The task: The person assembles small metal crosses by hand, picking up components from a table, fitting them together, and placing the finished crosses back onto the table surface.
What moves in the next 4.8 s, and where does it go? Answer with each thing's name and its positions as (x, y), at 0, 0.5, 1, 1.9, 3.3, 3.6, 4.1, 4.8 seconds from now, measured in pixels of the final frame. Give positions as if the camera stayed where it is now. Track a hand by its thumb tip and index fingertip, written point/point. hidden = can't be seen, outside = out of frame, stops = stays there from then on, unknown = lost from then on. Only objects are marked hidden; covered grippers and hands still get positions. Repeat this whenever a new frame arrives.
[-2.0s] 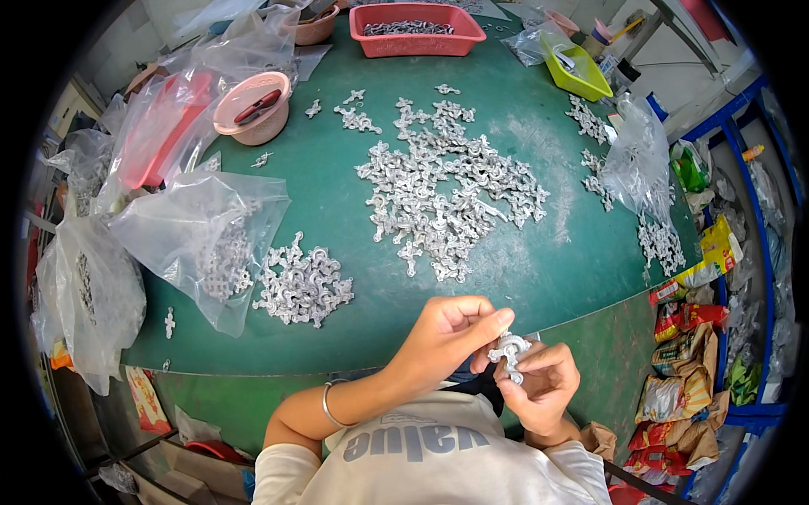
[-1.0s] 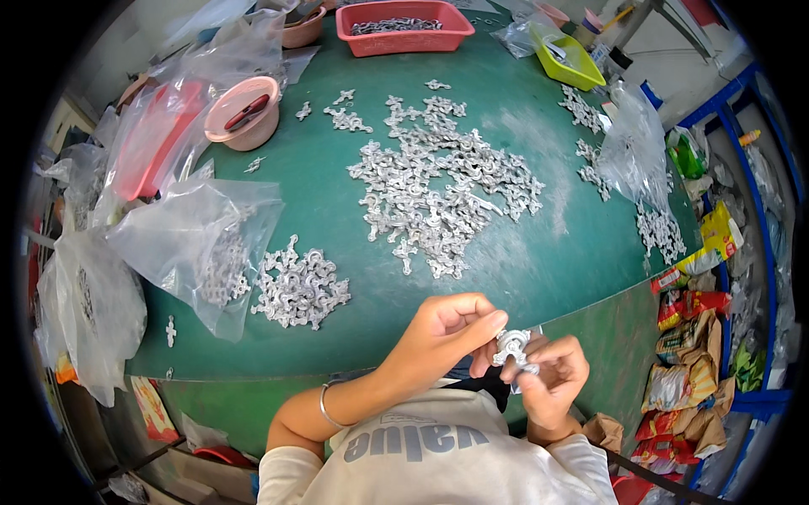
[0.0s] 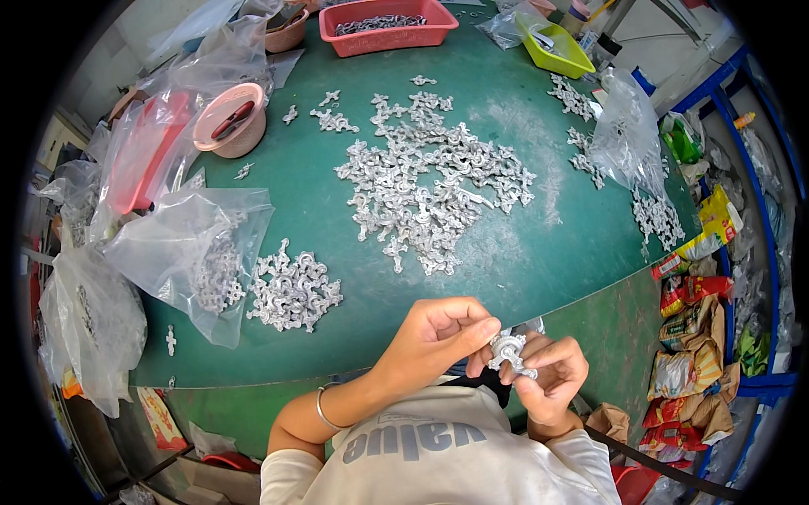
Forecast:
small silver metal cross: (509, 352) (507, 351) (487, 344) (373, 296) (442, 327) (454, 333) (502, 327) (510, 333)
small silver metal cross: hidden hidden hidden hidden (474, 242) (474, 242) (518, 264) hidden
left hand: (491, 325)/(491, 342) (489, 323)/(488, 342) (470, 313)/(471, 328) (353, 274)/(356, 283) (434, 296)/(437, 307) (452, 301)/(457, 311) (493, 288)/(502, 304) (490, 300)/(497, 308)
right hand: (511, 376)/(531, 362) (510, 377)/(529, 363) (486, 378)/(501, 354) (477, 240)/(474, 219) (487, 242)/(483, 230) (497, 239)/(492, 234) (537, 256)/(526, 253) (515, 346)/(520, 331)

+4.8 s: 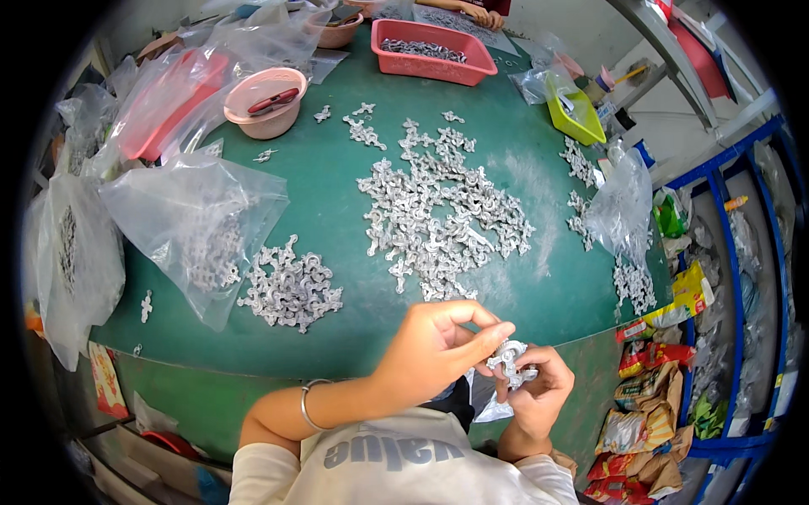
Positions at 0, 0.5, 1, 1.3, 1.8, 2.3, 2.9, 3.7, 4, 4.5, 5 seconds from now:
small silver metal cross: (508, 361) (514, 369) (511, 373) (508, 375) (449, 323) (425, 326) (441, 360) (436, 360) (433, 359) (428, 362) (429, 374)
small silver metal cross: hidden hidden hidden hidden (517, 343) (497, 333) (486, 360) (498, 367) (496, 367) (494, 359) (495, 368)
left hand: (502, 329)/(504, 337) (500, 346)/(503, 354) (500, 349)/(505, 355) (501, 351)/(505, 357) (438, 298)/(443, 307) (448, 334)/(451, 314) (476, 367)/(470, 372) (474, 362)/(479, 366) (472, 372)/(474, 360) (471, 371)/(471, 353) (473, 395)/(467, 377)
right hand: (507, 373)/(513, 362) (512, 393)/(523, 378) (497, 400)/(518, 383) (488, 403)/(514, 387) (524, 350)/(524, 321) (495, 353)/(505, 313) (511, 349)/(490, 366) (516, 350)/(502, 350) (512, 360)/(505, 349) (505, 357)/(505, 345) (514, 359)/(500, 350)

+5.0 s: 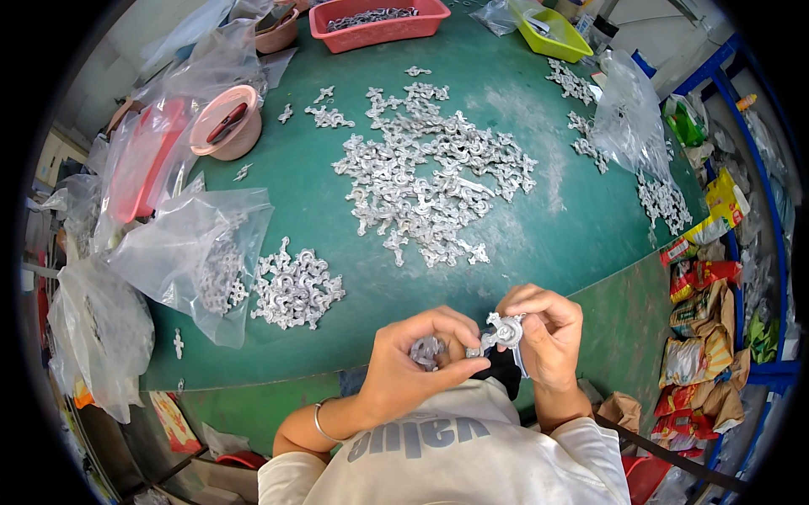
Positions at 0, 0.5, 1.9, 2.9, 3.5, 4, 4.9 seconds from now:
small silver metal cross: (427, 352) (436, 364) (455, 311) (463, 320) (467, 319) (480, 337) (483, 344)
left hand: (482, 368)/(469, 349) (489, 379)/(477, 367) (438, 316)/(468, 245) (452, 340)/(461, 292) (439, 306)/(460, 310) (456, 315)/(477, 327) (459, 317)/(482, 332)
right hand: (523, 320)/(506, 311) (522, 323)/(499, 317) (472, 326)/(481, 305) (494, 317)/(489, 308) (495, 329)/(494, 334) (488, 368)/(490, 359) (479, 390)/(493, 366)

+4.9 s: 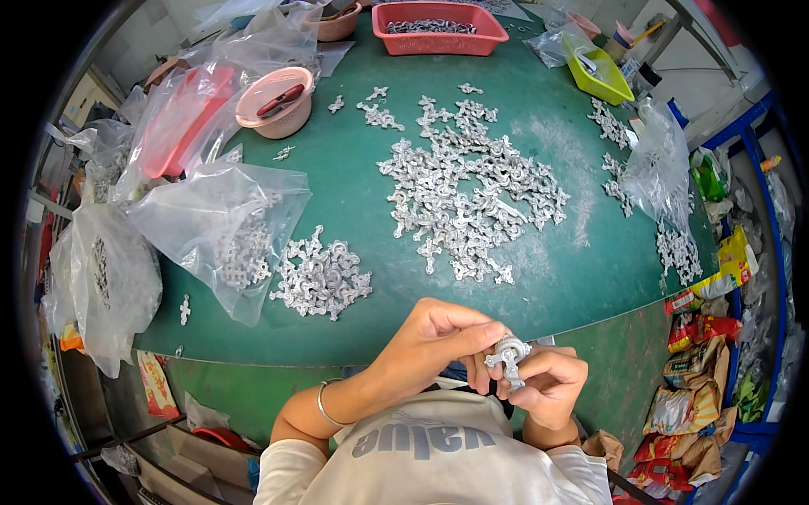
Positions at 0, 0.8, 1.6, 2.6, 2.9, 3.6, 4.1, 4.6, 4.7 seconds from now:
small silver metal cross: (508, 357) (516, 341) (533, 310) hidden hidden hidden hidden hidden hidden
small silver metal cross: (502, 273) (502, 273) (503, 301) (521, 353) (527, 363) (535, 374) (537, 378) stops
left hand: (494, 328)/(509, 346) (487, 342)/(505, 320) (476, 323)/(484, 294) (490, 385)/(493, 355) (492, 397)/(496, 367) (506, 405)/(513, 352) (507, 412)/(520, 356) (509, 420)/(520, 361) (508, 420)/(520, 362)
right hand: (497, 400)/(512, 379) (530, 318)/(503, 333) (517, 304)/(516, 307) (538, 338)/(518, 335) (544, 344)/(520, 344) (547, 351)/(522, 355) (546, 354)/(524, 357) stops

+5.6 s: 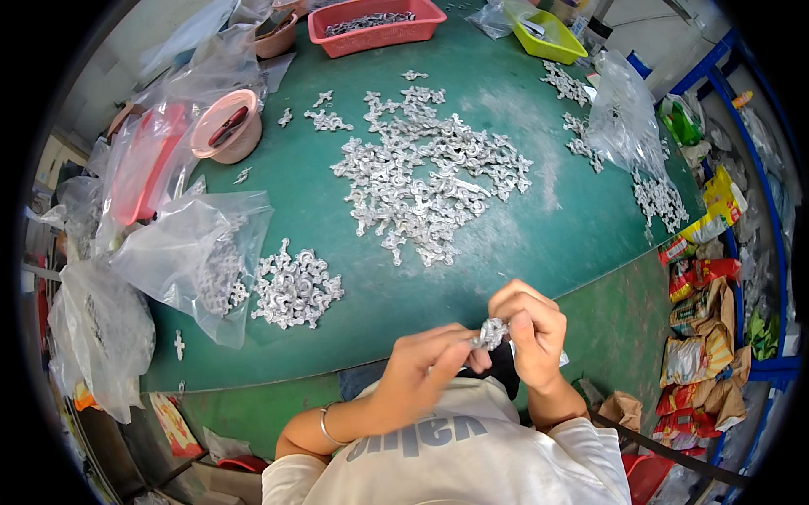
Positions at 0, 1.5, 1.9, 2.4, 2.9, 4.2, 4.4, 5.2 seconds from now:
small silver metal cross: hidden (520, 291) (531, 317) (533, 328) hidden (523, 313) hidden hidden
small silver metal cross: (490, 333) (463, 286) (469, 305) (470, 313) hidden hidden hidden hidden
small silver metal cross: hidden hidden hidden hidden hidden (478, 320) (481, 327) (485, 340)
left hand: (475, 353)/(484, 343) (443, 298)/(450, 272) (447, 315)/(450, 285) (447, 321)/(457, 290) (295, 277)/(301, 256) (456, 350)/(452, 328) (459, 366)/(455, 340) (474, 380)/(467, 359)
right hand: (506, 313)/(496, 325) (493, 284)/(490, 290) (497, 309)/(496, 304) (493, 321)/(498, 309) (469, 248)/(472, 235) (496, 298)/(482, 308) (496, 301)/(482, 313) (498, 306)/(479, 327)

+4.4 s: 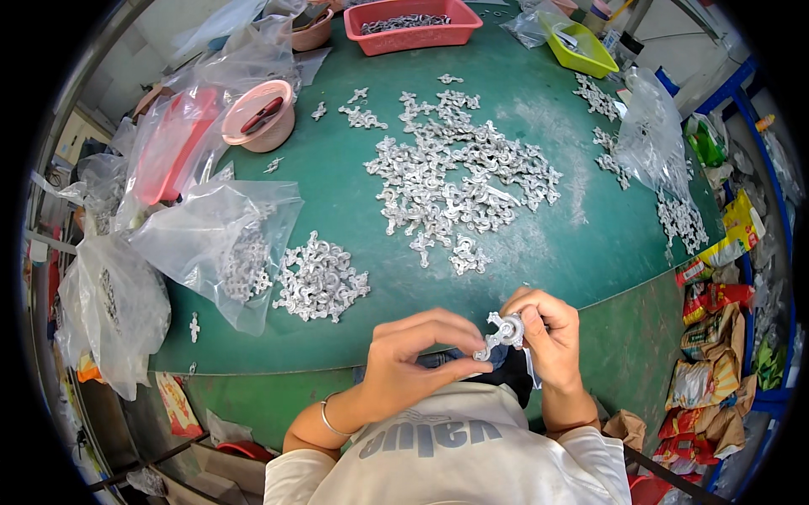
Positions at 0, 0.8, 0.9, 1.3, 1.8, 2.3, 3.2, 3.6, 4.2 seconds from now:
small silver metal cross: (504, 333) (508, 346) (509, 345) (513, 349) (513, 350) (513, 351) (506, 340) stops
left hand: (480, 370)/(479, 345) (494, 385)/(490, 364) (495, 387)/(491, 364) (499, 393)/(496, 374) (501, 395)/(496, 376) (500, 397)/(496, 376) (497, 360)/(499, 309) (499, 362)/(497, 311) (508, 369)/(503, 305)
right hand: (522, 309)/(506, 320) (523, 314)/(502, 333) (524, 313)/(503, 334) (527, 318)/(504, 338) (524, 317)/(504, 337) (525, 318)/(505, 339) (536, 316)/(520, 329) stops

